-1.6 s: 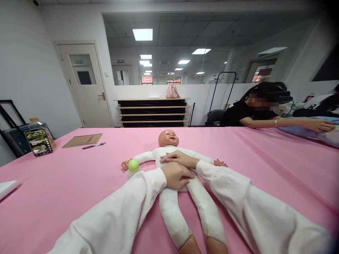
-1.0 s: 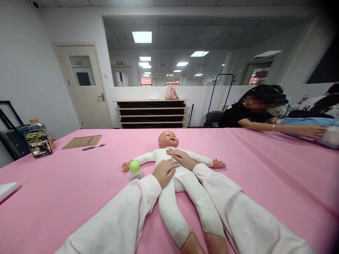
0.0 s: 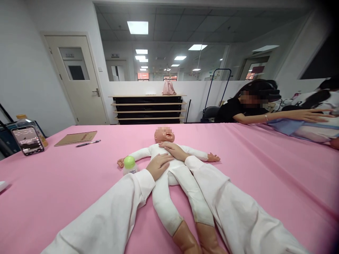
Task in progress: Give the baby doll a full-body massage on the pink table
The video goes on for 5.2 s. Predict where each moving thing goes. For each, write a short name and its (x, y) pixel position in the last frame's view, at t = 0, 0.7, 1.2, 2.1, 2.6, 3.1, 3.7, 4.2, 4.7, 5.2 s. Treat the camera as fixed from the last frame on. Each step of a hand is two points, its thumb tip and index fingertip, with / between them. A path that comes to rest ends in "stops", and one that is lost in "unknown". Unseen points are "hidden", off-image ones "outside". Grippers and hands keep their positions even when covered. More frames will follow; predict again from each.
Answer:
left hand: (169, 162)/(174, 159) (164, 149)/(163, 141) (153, 151)/(149, 146) (151, 151)/(150, 147) (151, 149)/(149, 140) (146, 151)/(142, 150) (153, 152)/(153, 147) (147, 148)/(143, 141) (146, 152)/(142, 150) (156, 166)/(157, 153)
right hand: (163, 146)/(158, 146) (169, 147)/(170, 138) (181, 151)/(181, 147) (184, 150)/(183, 151) (183, 149)/(183, 141) (189, 151)/(192, 151) (181, 152)/(182, 147) (189, 149)/(190, 140) (189, 152)/(192, 151) (183, 163)/(180, 150)

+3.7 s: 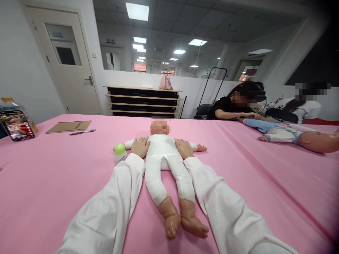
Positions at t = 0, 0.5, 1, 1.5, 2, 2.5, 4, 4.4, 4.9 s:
left hand: (149, 142)/(148, 138) (143, 139)/(140, 131) (142, 142)/(139, 140) (151, 154)/(153, 143) (159, 174)/(164, 162) (167, 185)/(172, 174) (171, 201)/(183, 199) (155, 167)/(159, 157) (166, 184)/(173, 182)
right hand: (174, 144)/(176, 140) (182, 140)/(183, 133) (181, 144)/(185, 144) (177, 151)/(174, 141) (172, 191)/(161, 179) (174, 181)/(168, 163) (172, 177)/(166, 161) (174, 210)/(161, 201) (177, 175)/(171, 159)

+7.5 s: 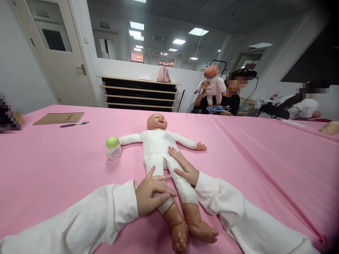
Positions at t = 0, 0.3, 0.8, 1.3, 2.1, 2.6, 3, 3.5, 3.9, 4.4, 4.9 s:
left hand: (170, 192)/(178, 194) (165, 179)/(171, 187) (162, 175)/(166, 185) (158, 171)/(163, 180) (145, 159)/(146, 152) (144, 161)/(146, 151) (145, 159)/(145, 150) (145, 160)/(145, 150) (145, 160)/(145, 151) (145, 160)/(145, 151) (146, 146)/(150, 145)
right hand: (173, 170)/(168, 151) (167, 192)/(160, 164) (181, 232)/(158, 196) (198, 175)/(173, 174) (189, 147)/(181, 146) (188, 148)/(181, 147) (187, 150)/(180, 146) (187, 150)/(180, 146) (187, 150)/(180, 147) (187, 150)/(180, 146) (184, 146)/(178, 143)

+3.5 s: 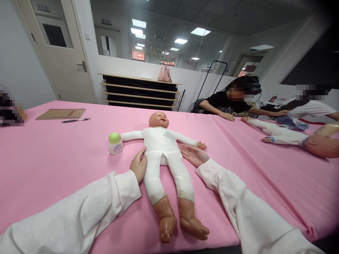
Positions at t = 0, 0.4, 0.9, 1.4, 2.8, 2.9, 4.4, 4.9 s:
left hand: (146, 155)/(146, 146) (146, 156)/(146, 147) (146, 155)/(147, 147) (147, 143)/(151, 142) (148, 124)/(143, 121) (148, 125)/(143, 121) (142, 131)/(142, 133) unknown
right hand: (186, 147)/(180, 143) (186, 147)/(180, 144) (186, 147)/(180, 143) (184, 144)/(178, 140) (172, 121)/(169, 122) (172, 122)/(169, 122) unknown

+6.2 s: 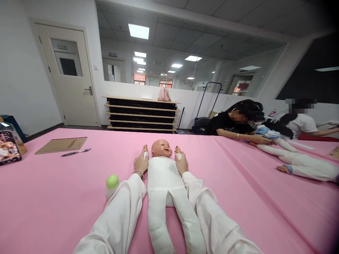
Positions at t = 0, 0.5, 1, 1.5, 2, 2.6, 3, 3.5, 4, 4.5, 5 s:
left hand: (147, 155)/(145, 146) (145, 170)/(146, 160) (146, 166)/(143, 160) (147, 155)/(149, 151) (146, 158)/(146, 150) (145, 180)/(146, 175) (147, 165)/(140, 153) (146, 156)/(146, 148) (145, 160)/(137, 151) (139, 185)/(145, 172) (144, 170)/(144, 161)
right hand: (176, 155)/(181, 151) (183, 173)/(186, 164) (185, 174)/(186, 166) (178, 152)/(180, 146) (179, 156)/(183, 149) (182, 174)/(181, 178) (181, 163)/(186, 154) (178, 156)/(177, 149) (180, 165)/(187, 155) (183, 170)/(180, 174) (182, 172)/(186, 161)

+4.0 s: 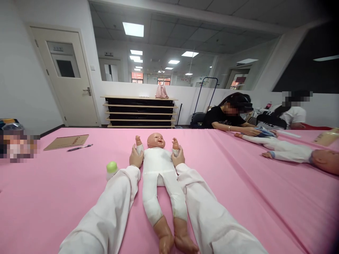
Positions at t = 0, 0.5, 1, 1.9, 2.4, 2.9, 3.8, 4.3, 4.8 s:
left hand: (141, 151)/(134, 144) (136, 171)/(142, 160) (140, 159)/(140, 152) (142, 148)/(138, 142) (138, 161)/(138, 153) (140, 161)/(142, 153) (142, 148)/(139, 144) (139, 160)/(139, 151) (139, 163)/(136, 153)
right hand: (173, 154)/(179, 145) (175, 157)/(173, 161) (174, 159)/(177, 150) (174, 147)/(180, 142) (174, 161)/(176, 153) (174, 161)/(176, 150) (174, 146)/(178, 142) (175, 160)/(176, 153) unknown

